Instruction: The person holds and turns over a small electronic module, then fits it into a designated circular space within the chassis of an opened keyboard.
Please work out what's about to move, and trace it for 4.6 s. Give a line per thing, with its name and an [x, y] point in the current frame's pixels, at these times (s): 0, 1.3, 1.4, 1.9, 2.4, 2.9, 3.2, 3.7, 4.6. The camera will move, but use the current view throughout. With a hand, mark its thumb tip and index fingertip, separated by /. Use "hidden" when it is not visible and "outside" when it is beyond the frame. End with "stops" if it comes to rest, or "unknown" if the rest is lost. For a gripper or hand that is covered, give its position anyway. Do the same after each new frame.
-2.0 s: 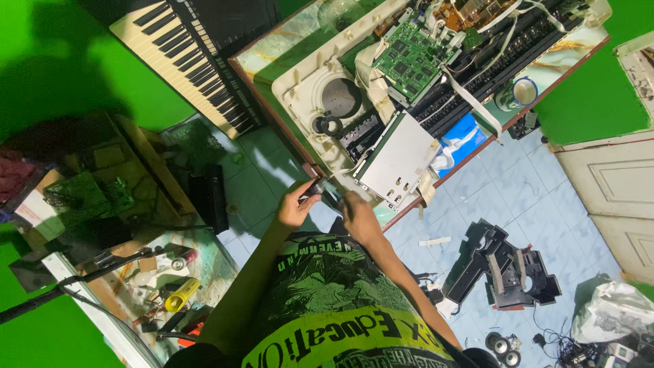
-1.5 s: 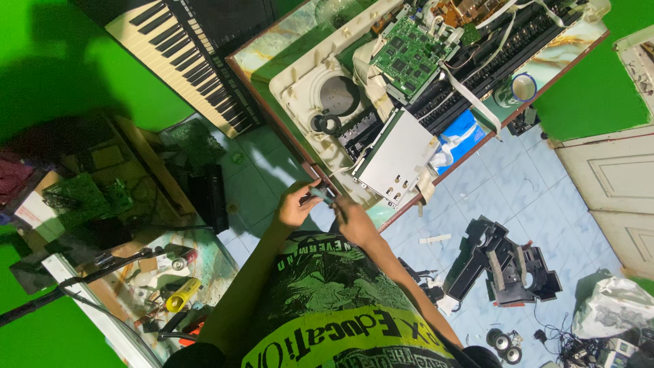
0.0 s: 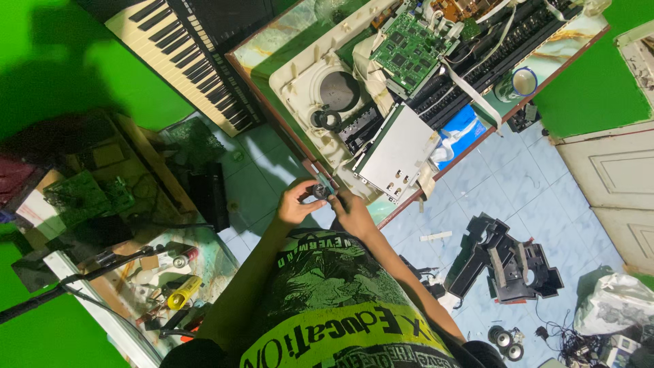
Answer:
right hand: [331, 198]/[334, 200] [333, 205]/[330, 204] [333, 206]/[332, 205] [332, 206]/[335, 204] [341, 204]/[341, 202] [334, 204]/[338, 205] [341, 198]/[348, 197] [332, 211]/[334, 209] [335, 211]/[333, 209]

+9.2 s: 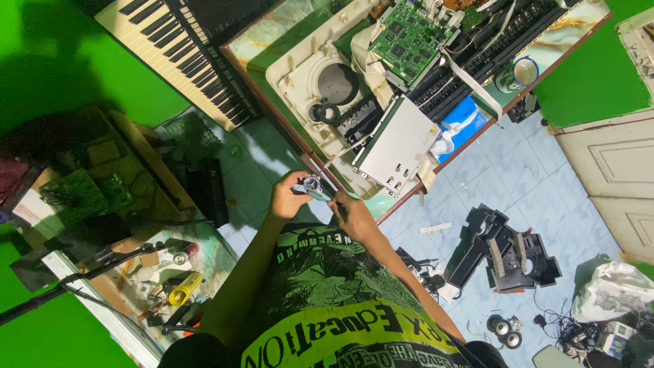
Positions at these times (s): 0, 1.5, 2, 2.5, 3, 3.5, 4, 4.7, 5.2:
small teal brush with dark handle: [326, 198] [320, 199] [334, 189] [332, 186] [327, 187] [340, 187] [334, 189] [333, 197] [327, 194]
left hand: [313, 195]/[309, 175] [300, 173]/[316, 177] [295, 175]/[311, 175] [305, 181]/[312, 179] [302, 182]/[310, 177] [317, 196]/[321, 181] [315, 194]/[323, 189] [302, 186]/[311, 180] [306, 186]/[309, 181]
right hand: [331, 206]/[334, 205] [327, 205]/[329, 203] [336, 194]/[341, 193] [335, 200]/[336, 196] [334, 196]/[331, 193] [347, 196]/[345, 192] [338, 197]/[337, 188] [336, 210]/[334, 208] [330, 211]/[327, 209]

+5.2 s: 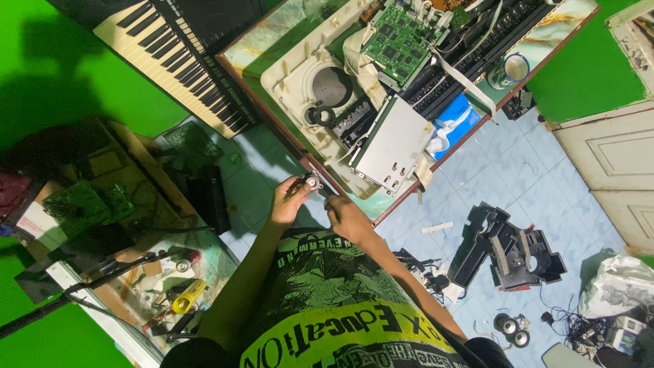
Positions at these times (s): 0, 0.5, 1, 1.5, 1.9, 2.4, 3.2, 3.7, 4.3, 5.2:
small teal brush with dark handle: [328, 194] [334, 197] [333, 193] [328, 190] [340, 179] [327, 187] [337, 190] [329, 191] [326, 194] [335, 190]
right hand: [332, 211]/[329, 209] [339, 203]/[336, 197] [340, 199]/[337, 196] [338, 201]/[331, 196] [348, 187]/[343, 182] [335, 197]/[332, 192] [342, 198]/[340, 195] [334, 200]/[334, 197] [335, 206]/[333, 206] [339, 195]/[341, 197]

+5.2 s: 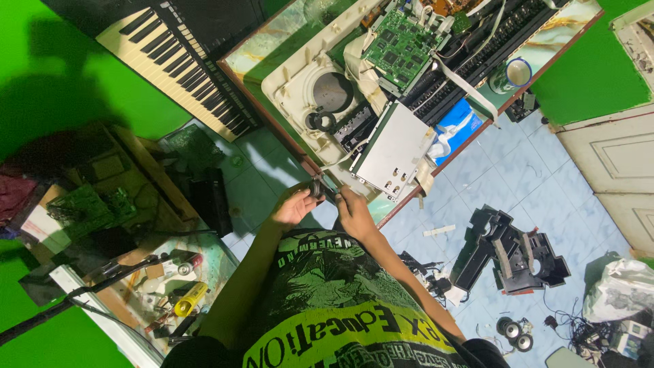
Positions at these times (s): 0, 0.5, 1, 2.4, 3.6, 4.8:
small teal brush with dark handle: [334, 191] [324, 199] [324, 192] [331, 191] [334, 190] [327, 190]
left hand: [306, 192]/[316, 185] [302, 190]/[309, 185] [303, 189]/[315, 188] [315, 192]/[312, 178] stops
right hand: [338, 196]/[341, 198] [333, 207]/[330, 206] [336, 204]/[334, 201] [338, 199]/[335, 195] stops

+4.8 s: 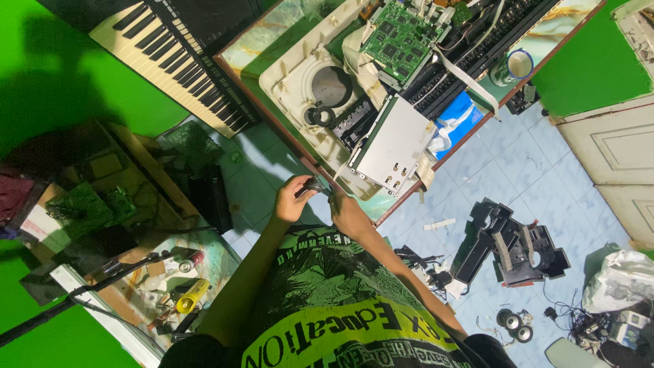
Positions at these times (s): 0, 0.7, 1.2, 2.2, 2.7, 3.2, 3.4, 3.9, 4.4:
small round black speaker module: [309, 186] [306, 185] [320, 167] [395, 101] [389, 81] [383, 79] [373, 86] [354, 107] [360, 101]
small teal brush with dark handle: [327, 191] [328, 188] [336, 188] [419, 102] [401, 92] [403, 87] [396, 86] [375, 91] [380, 88]
left hand: [315, 192]/[311, 177] [315, 190]/[311, 179] [322, 170]/[321, 163] [404, 113]/[399, 102] [395, 87]/[393, 82] [383, 85]/[389, 73] [374, 90]/[376, 81] [346, 110]/[356, 100] [357, 99]/[366, 92]
right hand: [333, 202]/[333, 197] [336, 199]/[334, 198] [339, 200]/[338, 202] [415, 108]/[421, 103] [391, 97]/[402, 93] [391, 89]/[407, 85] [387, 90]/[397, 90] [372, 100]/[374, 103] [373, 96]/[378, 98]

